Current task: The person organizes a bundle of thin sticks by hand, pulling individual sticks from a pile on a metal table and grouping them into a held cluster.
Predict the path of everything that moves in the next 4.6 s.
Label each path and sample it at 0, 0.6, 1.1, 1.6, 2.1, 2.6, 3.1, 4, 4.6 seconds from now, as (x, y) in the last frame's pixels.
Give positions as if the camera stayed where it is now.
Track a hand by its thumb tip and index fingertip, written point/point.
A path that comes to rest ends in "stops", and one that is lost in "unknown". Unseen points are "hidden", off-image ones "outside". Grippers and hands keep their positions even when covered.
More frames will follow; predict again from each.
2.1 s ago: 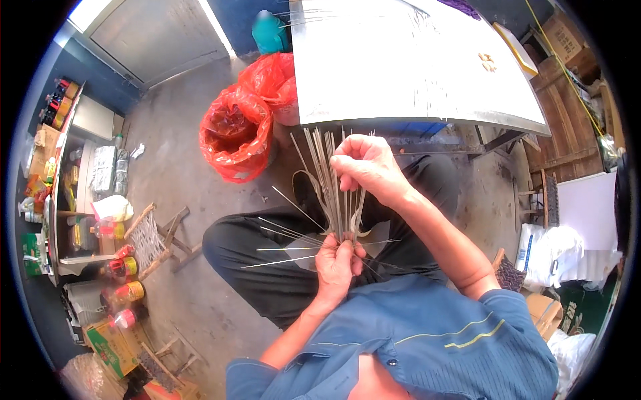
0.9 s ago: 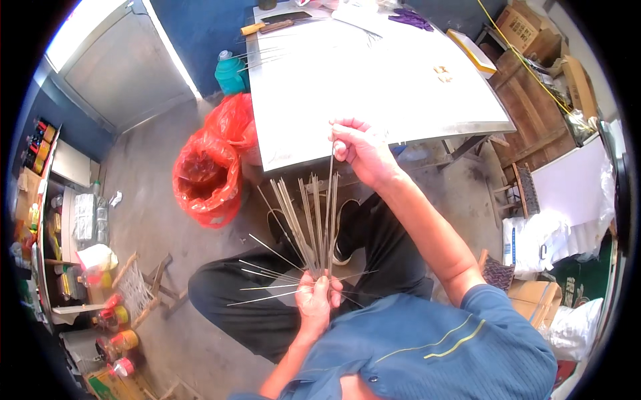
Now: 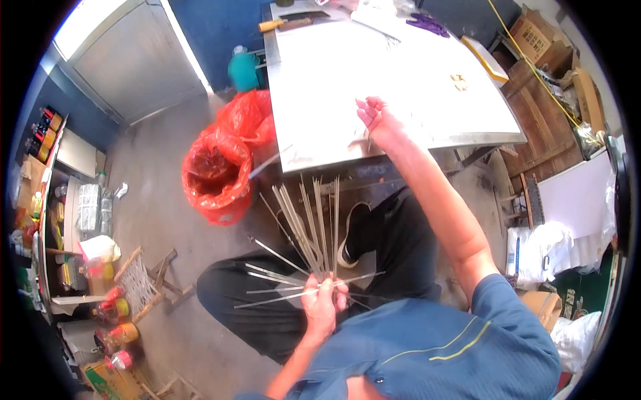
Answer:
bundle of thin sticks: (316, 240) (304, 238) (315, 245) (322, 246) (321, 235) (321, 233) (339, 235) stops
thin stick: (290, 148) (322, 66) hidden hidden hidden hidden hidden hidden hidden
thin stick: hidden hidden hidden (301, 221) (285, 123) (342, 79) hidden hidden hidden
left hand: (328, 280)/(333, 276) (321, 277)/(323, 273) (328, 273)/(333, 272) (333, 275)/(337, 273) (333, 272)/(338, 270) (332, 271)/(336, 270) (340, 273)/(342, 272) (341, 277)/(346, 275) (342, 277)/(347, 275)
right hand: (371, 98)/(369, 98) (360, 57)/(359, 59) (289, 215)/(290, 207) (295, 199)/(299, 204) (362, 71)/(357, 76) (357, 57)/(351, 60) (347, 91)/(339, 96) (322, 166)/(320, 171) (324, 171)/(320, 175)

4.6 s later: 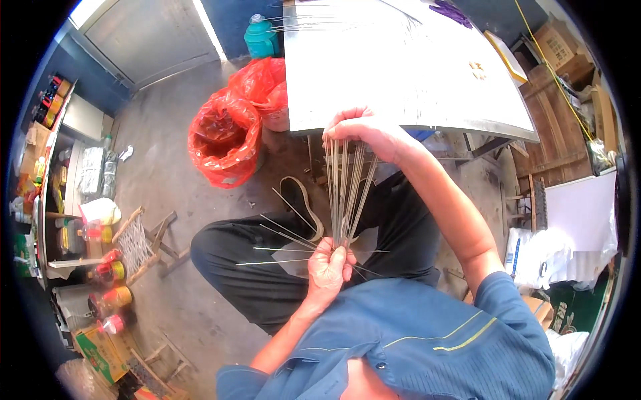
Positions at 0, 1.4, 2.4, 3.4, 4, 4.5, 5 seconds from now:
bundle of thin sticks: (343, 205) (336, 209) (328, 205) (323, 206) (337, 209) stops
thin stick: hidden (331, 176) (335, 153) hidden hidden hidden hidden
thin stick: hidden hidden hidden hidden hidden (327, 174) (337, 143)
left hand: (342, 247)/(346, 245) (337, 246)/(341, 246) (332, 245)/(337, 243) (328, 243)/(332, 240) (338, 249)/(342, 245) stops
right hand: (334, 134)/(329, 137) (334, 123)/(330, 122) (388, 56)/(384, 53) (341, 58)/(341, 50) (316, 140)/(312, 140) (327, 118)/(326, 122) (365, 55)/(362, 57)

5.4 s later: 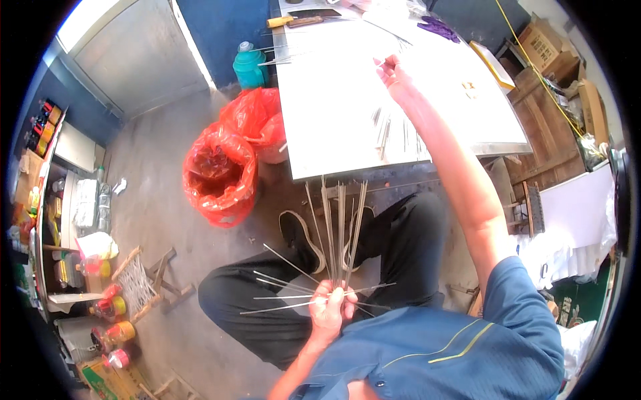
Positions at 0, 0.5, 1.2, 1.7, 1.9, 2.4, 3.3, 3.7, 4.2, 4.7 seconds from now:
thin stick: (325, 108) (327, 67) hidden hidden hidden hidden hidden hidden hidden hidden
right hand: (387, 54)/(385, 60) (377, 55)/(379, 57) (335, 205)/(332, 204) (339, 199)/(337, 200) (338, 201)/(338, 201) (340, 197)/(338, 200) (351, 195)/(349, 187) (349, 198)/(349, 183) (344, 205)/(342, 197) (341, 210)/(341, 212)

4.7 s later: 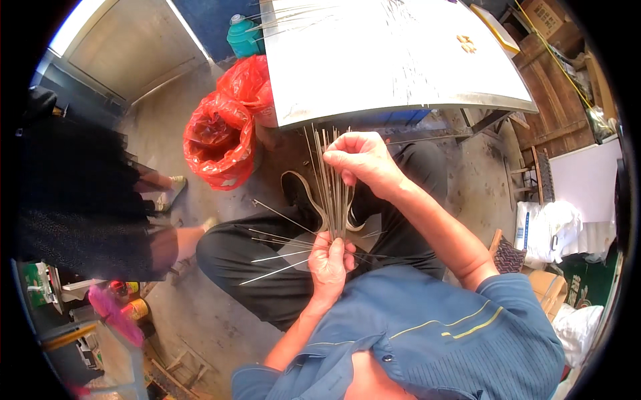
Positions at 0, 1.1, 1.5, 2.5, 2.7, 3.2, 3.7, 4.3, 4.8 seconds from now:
bundle of thin sticks: (335, 202) (330, 198) (323, 197) (319, 204) (314, 194) (316, 202) (321, 211) (322, 209) (333, 208)
thin stick: hidden (380, 36) (297, 10) (316, 28) hidden hidden hidden hidden hidden
right hand: (328, 156)/(330, 159) (435, 19)/(433, 17) (350, 9)/(348, 8) (344, 45)/(340, 44) (330, 36)/(324, 29) (320, 195)/(312, 181) (312, 191)/(304, 195) (332, 172)/(327, 174) (331, 193)/(324, 190)

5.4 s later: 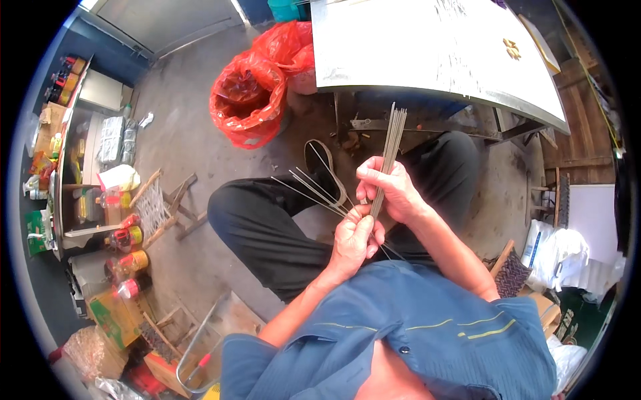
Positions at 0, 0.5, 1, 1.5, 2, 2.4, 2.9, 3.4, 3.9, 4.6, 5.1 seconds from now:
bundle of thin sticks: (384, 180) (383, 183) (387, 189) (352, 172) (344, 169) (369, 189) (363, 191) (358, 190) stops
thin stick: hidden hidden (352, 161) (357, 108) (312, 217) (325, 231) (321, 236) stops
left hand: (369, 216)/(377, 209) (372, 213)/(380, 207) (375, 215)/(386, 210) (350, 201)/(363, 195) (340, 204)/(353, 196) (361, 225)/(367, 215) (355, 226)/(358, 221) stops
right hand: (363, 170)/(363, 173) (379, 153)/(377, 146) (349, 141)/(349, 146) (458, 86)/(452, 83) (388, 191)/(380, 190) (390, 146)/(388, 146) (390, 148)/(384, 150) (382, 149)/(375, 150) (381, 147)/(374, 152) (384, 146)/(381, 150) (383, 147)/(383, 151)

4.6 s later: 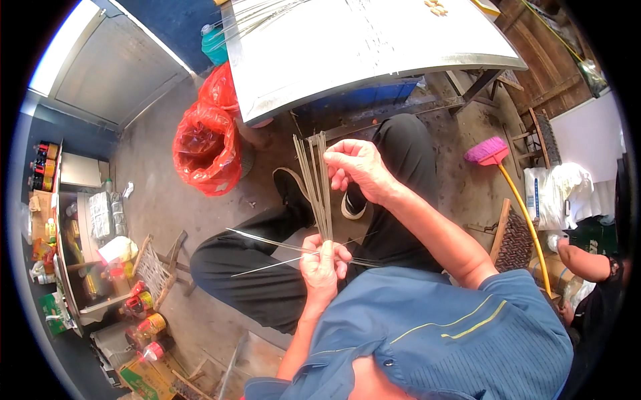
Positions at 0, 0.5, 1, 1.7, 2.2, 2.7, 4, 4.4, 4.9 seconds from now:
bundle of thin sticks: (320, 204) (319, 205) (322, 204) (322, 206) (322, 206) (324, 206) (309, 196) (311, 193) (323, 197)
thin stick: hidden hidden hidden hidden hidden hidden (293, 223) (278, 241) (282, 252)
left hand: (328, 241)/(329, 239) (327, 241)/(327, 238) (330, 242)/(332, 240) (328, 242)/(329, 240) (329, 243)/(329, 239) (330, 243)/(331, 240) (322, 231)/(325, 230) (318, 229)/(320, 228) (330, 235)/(332, 235)
right hand: (328, 155)/(328, 160) (330, 156)/(331, 159) (331, 134)/(331, 136) (335, 145)/(333, 145) (330, 152)/(330, 155) (329, 147)/(332, 153) (350, 164)/(351, 160) (361, 229)/(354, 229) (343, 140)/(343, 143)

